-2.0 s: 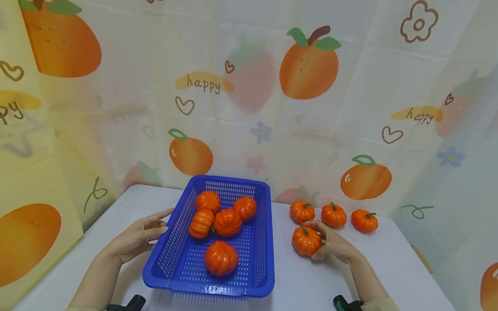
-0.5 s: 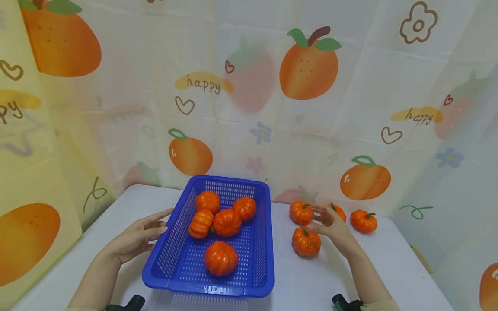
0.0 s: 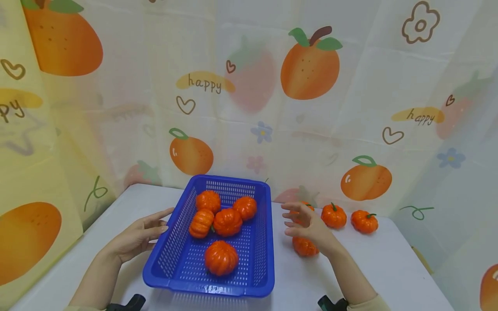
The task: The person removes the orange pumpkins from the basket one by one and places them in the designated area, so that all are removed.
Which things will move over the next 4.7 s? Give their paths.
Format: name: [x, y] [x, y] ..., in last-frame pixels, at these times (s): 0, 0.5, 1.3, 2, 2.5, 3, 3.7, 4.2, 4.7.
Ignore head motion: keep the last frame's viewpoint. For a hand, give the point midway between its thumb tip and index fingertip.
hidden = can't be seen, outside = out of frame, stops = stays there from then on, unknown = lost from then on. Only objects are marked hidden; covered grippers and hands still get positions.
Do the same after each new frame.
small orange pumpkin: [221, 258] [221, 258] [220, 258] [221, 263] [223, 265] [224, 261] [226, 239] [243, 227] [276, 212]
right hand: [279, 216] [244, 226] [209, 251] [212, 265] [215, 267] [215, 262] [220, 235] [240, 223] [274, 210]

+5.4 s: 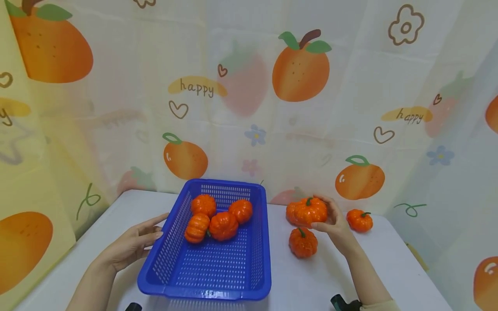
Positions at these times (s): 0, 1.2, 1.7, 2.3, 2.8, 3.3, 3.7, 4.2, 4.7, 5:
small orange pumpkin: [310, 213] [342, 229] [340, 238] [339, 243] stops
right hand: [307, 208] [337, 225] [337, 236] [336, 240] [336, 240] [336, 230] [343, 215] [321, 203] [276, 207] [250, 210]

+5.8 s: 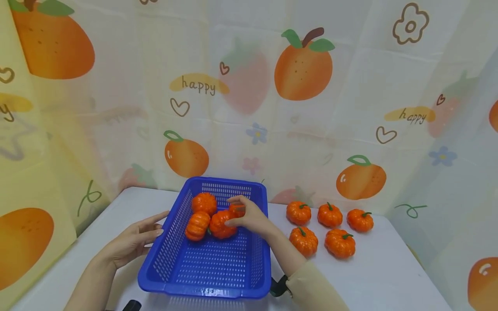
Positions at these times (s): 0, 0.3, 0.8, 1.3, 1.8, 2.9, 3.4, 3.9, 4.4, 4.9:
small orange pumpkin: [223, 225] [223, 225] [222, 228] [221, 230] [224, 213] [251, 201] [292, 203] [334, 207] [362, 219] [374, 235]
right hand: [222, 211] [219, 215] [220, 226] [218, 231] [220, 214] [251, 197] [287, 199] [330, 204] [356, 216] [369, 230]

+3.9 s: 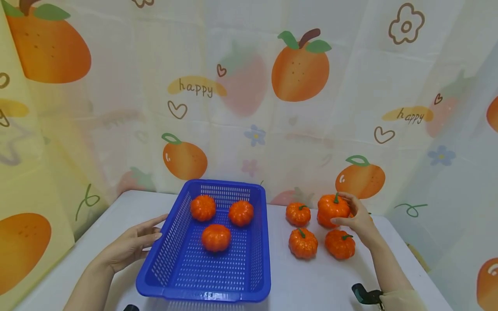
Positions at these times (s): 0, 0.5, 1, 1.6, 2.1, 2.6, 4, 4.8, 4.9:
small orange pumpkin: [333, 208] [361, 219] [374, 235] [372, 244] stops
right hand: [329, 205] [355, 216] [369, 230] [368, 239] [367, 240] [367, 241] [345, 206] [260, 211] [252, 210]

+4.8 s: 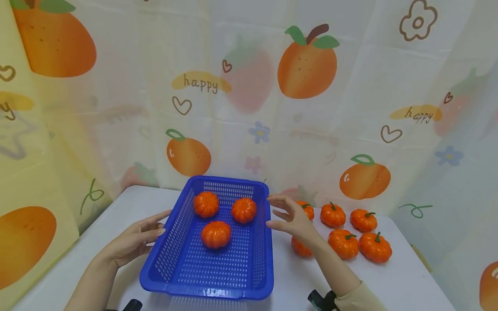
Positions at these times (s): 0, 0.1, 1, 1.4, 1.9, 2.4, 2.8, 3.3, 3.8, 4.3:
small orange pumpkin: [216, 234] [216, 234] [216, 234] [216, 233] [218, 238] [221, 227] [226, 211] [235, 200] [248, 203] [268, 211]
right hand: [264, 209] [255, 208] [212, 216] [208, 230] [212, 237] [213, 226] [219, 209] [225, 200] [242, 199] [264, 208]

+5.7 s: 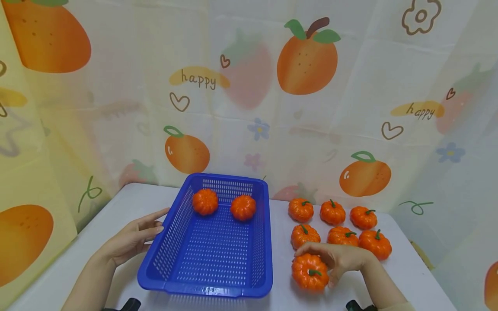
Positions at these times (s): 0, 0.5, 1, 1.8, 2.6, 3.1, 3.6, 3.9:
right hand: [306, 267] [308, 274] [311, 266] [316, 256] [277, 205] [245, 195] [231, 195] [228, 197]

